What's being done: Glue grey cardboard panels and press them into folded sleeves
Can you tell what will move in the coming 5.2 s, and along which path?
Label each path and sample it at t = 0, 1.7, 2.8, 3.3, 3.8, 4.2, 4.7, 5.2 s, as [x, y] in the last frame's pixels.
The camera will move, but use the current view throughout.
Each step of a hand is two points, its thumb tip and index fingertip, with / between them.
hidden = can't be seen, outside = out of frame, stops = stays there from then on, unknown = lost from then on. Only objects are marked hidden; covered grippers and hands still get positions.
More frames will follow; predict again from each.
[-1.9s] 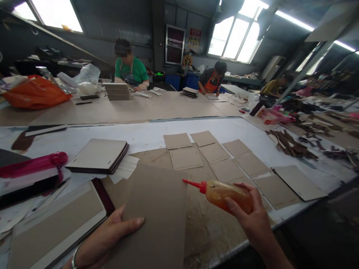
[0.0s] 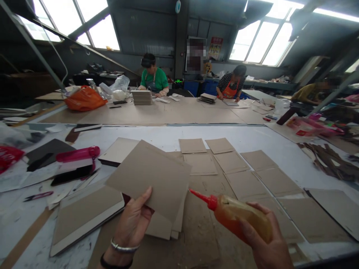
glue squeeze bottle with red nozzle: [238, 217] hidden hidden hidden [222, 202] [219, 189] [224, 212] [227, 222]
grey cardboard panel: [151, 179] hidden [219, 190] [208, 192] stops
grey cardboard panel: hidden hidden [163, 205] [160, 207] [150, 209] [146, 205] [147, 194] [147, 192]

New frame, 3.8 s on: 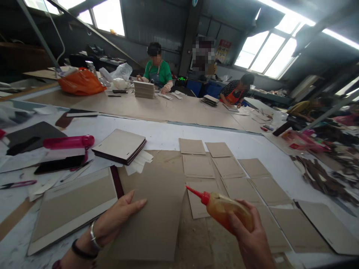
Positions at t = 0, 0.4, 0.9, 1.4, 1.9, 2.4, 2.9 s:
glue squeeze bottle with red nozzle: [227, 211] [227, 198] [233, 223] [236, 236] [228, 218] [227, 229] [206, 196]
grey cardboard panel: [153, 213] [150, 210] [154, 198] [155, 196] [140, 171] [146, 170] [173, 184]
left hand: [147, 200]/[153, 190] [145, 197]/[151, 184] [149, 188]/[152, 174] [149, 186]/[153, 171] [141, 185]/[136, 176] [143, 184]/[140, 179] [176, 201]/[168, 215]
right hand: [230, 210]/[237, 199] [229, 199]/[240, 188] [236, 224]/[242, 208] [239, 234]/[245, 216] [232, 220]/[240, 206] [232, 230]/[237, 213] [208, 197]/[217, 186]

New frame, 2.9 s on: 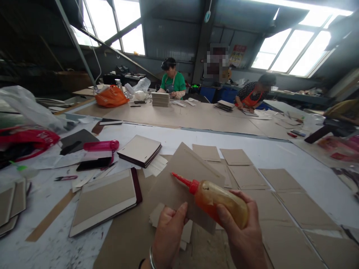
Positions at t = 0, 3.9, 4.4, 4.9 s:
glue squeeze bottle with red nozzle: [219, 202] hidden hidden outside
grey cardboard panel: [186, 187] [181, 152] stops

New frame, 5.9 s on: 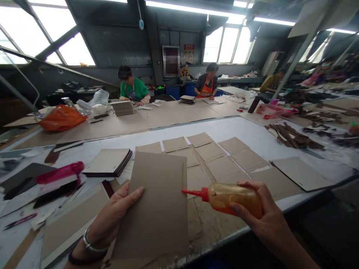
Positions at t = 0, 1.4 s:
glue squeeze bottle with red nozzle: [232, 200] [207, 177]
grey cardboard panel: [155, 205] [166, 191]
left hand: [145, 189]/[148, 179] [158, 193]/[158, 180]
right hand: [233, 202]/[240, 185] [208, 177]/[220, 167]

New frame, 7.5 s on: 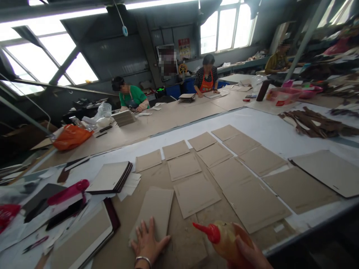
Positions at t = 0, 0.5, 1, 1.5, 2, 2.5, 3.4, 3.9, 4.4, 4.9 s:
glue squeeze bottle with red nozzle: [227, 241] [218, 242] [195, 252] [186, 250] [182, 247] [194, 235] [170, 214] [169, 230] [166, 250] [157, 209]
grey cardboard panel: [153, 217] [150, 221] [124, 237] [144, 244] [140, 245] [136, 247] [101, 258] [96, 247] [90, 232] [96, 251]
left hand: [165, 234]/[151, 218] [150, 233]/[133, 225] [114, 233]/[122, 231] [139, 223]/[150, 209] unknown
right hand: [235, 233]/[230, 223] [223, 236]/[221, 225] [197, 247]/[199, 233] [191, 251]/[195, 235] [188, 241]/[187, 230] [198, 233]/[200, 221] [167, 218]/[181, 196] [166, 233]/[178, 210] [165, 254]/[174, 227] [155, 213]/[169, 194]

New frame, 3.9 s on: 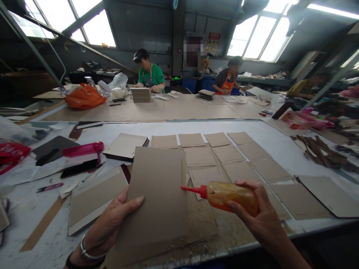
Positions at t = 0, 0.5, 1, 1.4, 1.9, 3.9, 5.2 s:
glue squeeze bottle with red nozzle: [230, 198] [231, 212] [226, 179] [221, 181] hidden hidden hidden
grey cardboard panel: [154, 198] [150, 184] [156, 201] [152, 200] [134, 172] hidden [224, 226]
left hand: [144, 197]/[145, 180] [139, 187]/[140, 170] [145, 199]/[145, 181] [140, 198]/[139, 182] [141, 185]/[133, 173] unknown
right hand: [230, 200]/[238, 185] [232, 214]/[236, 197] [228, 181]/[237, 169] [223, 183]/[231, 170] unknown

